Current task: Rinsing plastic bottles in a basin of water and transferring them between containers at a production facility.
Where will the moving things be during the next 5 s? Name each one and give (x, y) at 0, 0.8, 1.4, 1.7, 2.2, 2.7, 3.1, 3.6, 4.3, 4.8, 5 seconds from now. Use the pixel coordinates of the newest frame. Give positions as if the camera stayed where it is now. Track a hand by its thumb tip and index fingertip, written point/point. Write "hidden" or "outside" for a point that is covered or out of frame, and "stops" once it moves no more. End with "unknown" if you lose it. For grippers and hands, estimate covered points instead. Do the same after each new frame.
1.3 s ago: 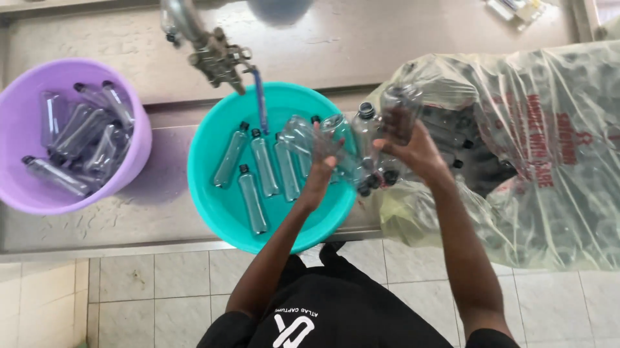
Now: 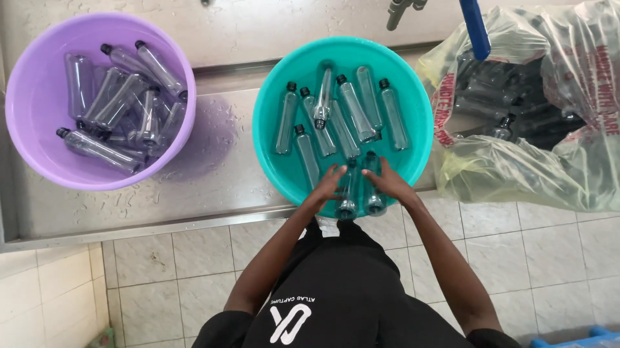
bunch of clear plastic bottles: (359, 190) (324, 152) (336, 155) (337, 149) (339, 138) (340, 138) (340, 135) stops
left hand: (347, 165)/(338, 164) (331, 162)/(302, 155) (340, 150)/(306, 142) (338, 151)/(305, 142) (338, 145)/(317, 133) (338, 142)/(333, 137) (338, 134)/(322, 127) (339, 132)/(323, 128) (338, 134)/(323, 134) (338, 132)/(334, 145) (339, 131)/(331, 138)
right hand: (362, 171)/(378, 158) (336, 112)/(336, 116) (334, 161)/(355, 124) (343, 149)/(364, 122) (342, 142)/(365, 127) (342, 134)/(357, 134) (347, 134)/(358, 133) (340, 130)/(353, 136) (335, 129)/(357, 135) (339, 129)/(360, 133) (336, 125)/(360, 132)

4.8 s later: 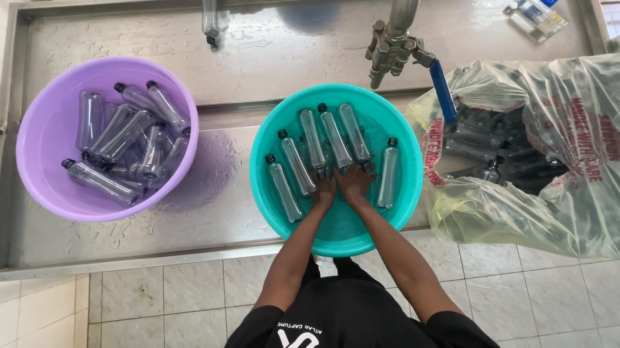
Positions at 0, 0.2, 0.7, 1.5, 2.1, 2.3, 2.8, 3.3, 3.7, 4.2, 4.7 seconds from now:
bunch of clear plastic bottles: (337, 171) (338, 170) (339, 171) (334, 180) (343, 193) (343, 205) (352, 220) (351, 222) (342, 222) (338, 219) (352, 226)
left hand: (334, 169)/(330, 181) (336, 168)/(328, 174) (333, 175)/(335, 181) (324, 172)/(335, 171) (337, 180)/(347, 188) (345, 185)/(348, 192) (341, 201)/(353, 204) (347, 195)/(359, 208) (340, 198)/(347, 208) (340, 197)/(345, 196) (346, 205)/(353, 203)
right hand: (335, 167)/(355, 170) (331, 163)/(355, 170) (334, 165)/(356, 168) (347, 173)/(342, 164) (341, 182)/(351, 175) (349, 188)/(335, 199) (362, 203)/(357, 192) (358, 200)/(352, 197) (350, 200)/(336, 212) (350, 198)/(338, 206) (365, 208)/(350, 208)

